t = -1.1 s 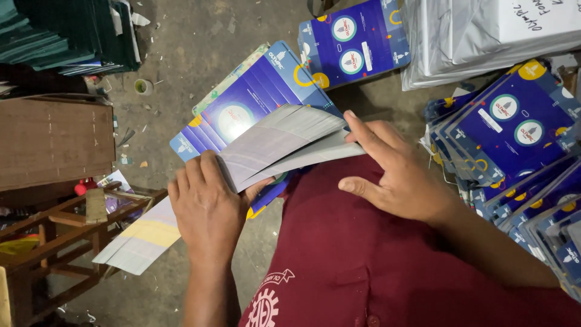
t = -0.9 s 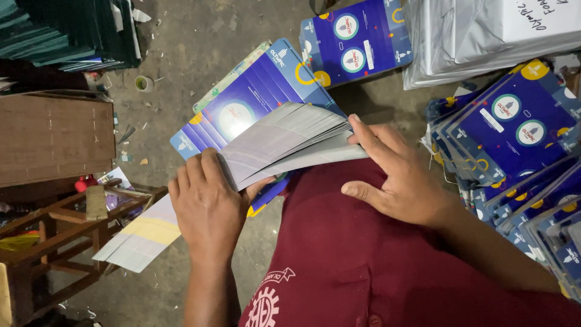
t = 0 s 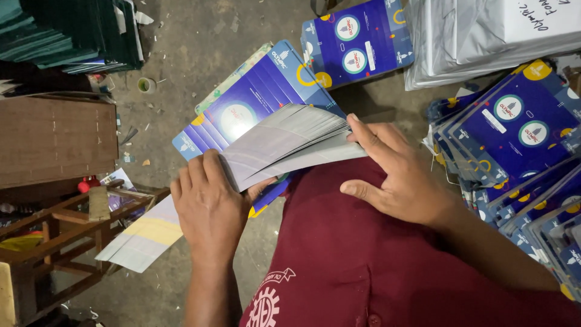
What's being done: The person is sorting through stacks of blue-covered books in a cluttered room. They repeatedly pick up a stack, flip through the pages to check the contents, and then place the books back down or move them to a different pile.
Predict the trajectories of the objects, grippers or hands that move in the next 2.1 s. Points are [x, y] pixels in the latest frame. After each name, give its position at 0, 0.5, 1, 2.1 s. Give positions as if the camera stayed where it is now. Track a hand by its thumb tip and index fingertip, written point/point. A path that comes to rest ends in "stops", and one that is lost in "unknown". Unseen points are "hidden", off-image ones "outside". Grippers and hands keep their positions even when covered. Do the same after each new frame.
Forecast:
right hand: [342, 190]/[353, 115] [347, 189]/[350, 127] [341, 198]/[351, 119] [337, 196]/[347, 117]

